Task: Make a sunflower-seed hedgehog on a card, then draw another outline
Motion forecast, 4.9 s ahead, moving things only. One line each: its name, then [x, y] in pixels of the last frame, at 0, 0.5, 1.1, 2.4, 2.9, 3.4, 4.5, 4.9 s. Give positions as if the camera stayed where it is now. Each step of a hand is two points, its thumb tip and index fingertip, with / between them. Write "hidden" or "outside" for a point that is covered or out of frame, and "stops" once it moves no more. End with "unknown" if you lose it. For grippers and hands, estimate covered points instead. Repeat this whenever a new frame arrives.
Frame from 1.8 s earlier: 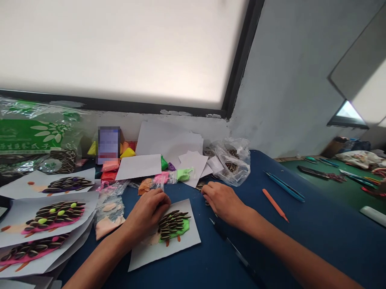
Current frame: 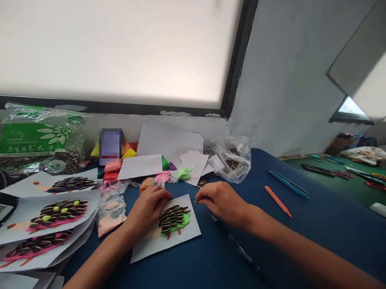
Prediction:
striped sunflower seed: [197, 201] [187, 212] [185, 212] [187, 211] [187, 211] [187, 212] hidden hidden
striped sunflower seed: hidden hidden hidden hidden hidden hidden [208, 203] [198, 202]
right hand: [201, 200]/[195, 204] [192, 211]/[188, 213] [191, 209]/[187, 215] [194, 205]/[191, 209] [191, 209]/[189, 212] [191, 207]/[188, 210] [214, 204]/[212, 207] [202, 201]/[197, 205]

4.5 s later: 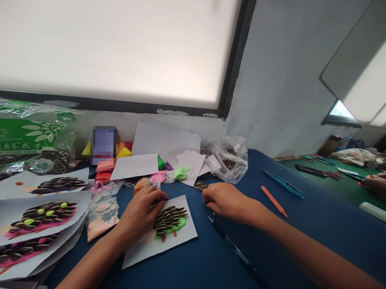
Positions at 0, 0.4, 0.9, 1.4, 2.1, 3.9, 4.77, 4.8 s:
striped sunflower seed: [206, 204] [195, 203] [183, 216] [181, 217] [180, 219] hidden hidden hidden
right hand: [212, 205]/[209, 209] [199, 202]/[194, 206] [190, 215]/[185, 220] [187, 214]/[182, 220] [189, 216]/[190, 224] [215, 183]/[209, 181] [205, 189]/[197, 189] [204, 189]/[195, 189]

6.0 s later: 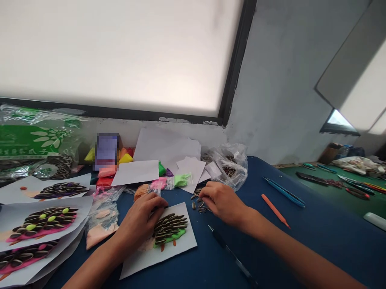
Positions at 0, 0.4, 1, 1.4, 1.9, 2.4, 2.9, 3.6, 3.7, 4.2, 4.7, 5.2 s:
striped sunflower seed: hidden [194, 206] [199, 211] [198, 214] [186, 222] [185, 228] [183, 228] [182, 229] [182, 229] hidden hidden hidden
right hand: [203, 198]/[198, 201] [200, 208]/[194, 211] [205, 210]/[202, 216] [202, 212]/[200, 217] [194, 221]/[187, 229] [192, 225]/[187, 233] [191, 222]/[191, 237] [193, 224]/[190, 236] [193, 224]/[190, 236] [191, 223]/[193, 230] [200, 207]/[200, 214] [204, 205]/[203, 210]

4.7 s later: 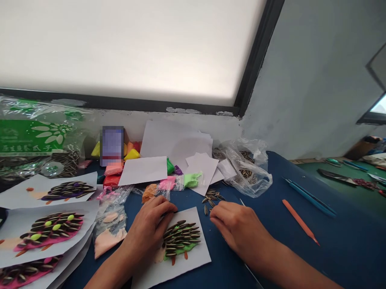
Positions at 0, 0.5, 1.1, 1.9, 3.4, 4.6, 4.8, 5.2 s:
striped sunflower seed: hidden hidden hidden hidden [207, 211] [190, 248] [189, 247] [187, 247]
right hand: [213, 217]/[213, 225] [217, 213]/[217, 219] [223, 211]/[220, 214] [220, 209]/[219, 215] [210, 205]/[211, 213] [198, 247]/[196, 260] [198, 245]/[195, 256] [197, 242]/[192, 253]

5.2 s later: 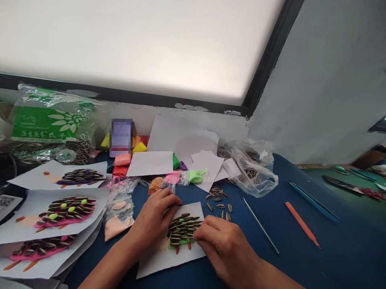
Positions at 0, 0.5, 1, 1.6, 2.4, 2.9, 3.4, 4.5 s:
striped sunflower seed: hidden hidden hidden hidden hidden [184, 207] [184, 214] [184, 216]
left hand: [176, 203]/[181, 207] [176, 202]/[181, 207] [177, 202]/[182, 207] [176, 203]/[181, 208] [175, 199]/[178, 199] [176, 205]/[180, 209] stops
right hand: [201, 235]/[196, 244] [199, 234]/[194, 246] [202, 235]/[200, 249] [211, 222]/[206, 233] [215, 209]/[207, 211] [189, 209]/[184, 210] [191, 210]/[186, 213] [192, 213]/[184, 218]

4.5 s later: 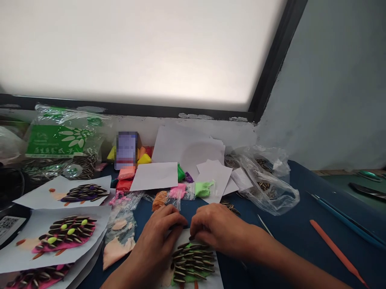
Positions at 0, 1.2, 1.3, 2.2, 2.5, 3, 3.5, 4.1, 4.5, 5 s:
left hand: [181, 224]/[188, 230] [180, 223]/[187, 229] [180, 223]/[187, 231] [180, 223]/[187, 231] [180, 224]/[187, 229] [180, 222]/[186, 225] [183, 213]/[190, 209] [155, 257]/[171, 242] [147, 265]/[171, 243] [146, 274]/[173, 250]
right hand: [199, 235]/[190, 241] [202, 240]/[191, 247] [201, 240]/[191, 248] [201, 234]/[191, 242] [203, 222]/[196, 228] [225, 233]/[223, 241] [241, 270]/[231, 266] [241, 252]/[228, 257] [238, 250]/[224, 254] [237, 251]/[225, 260]

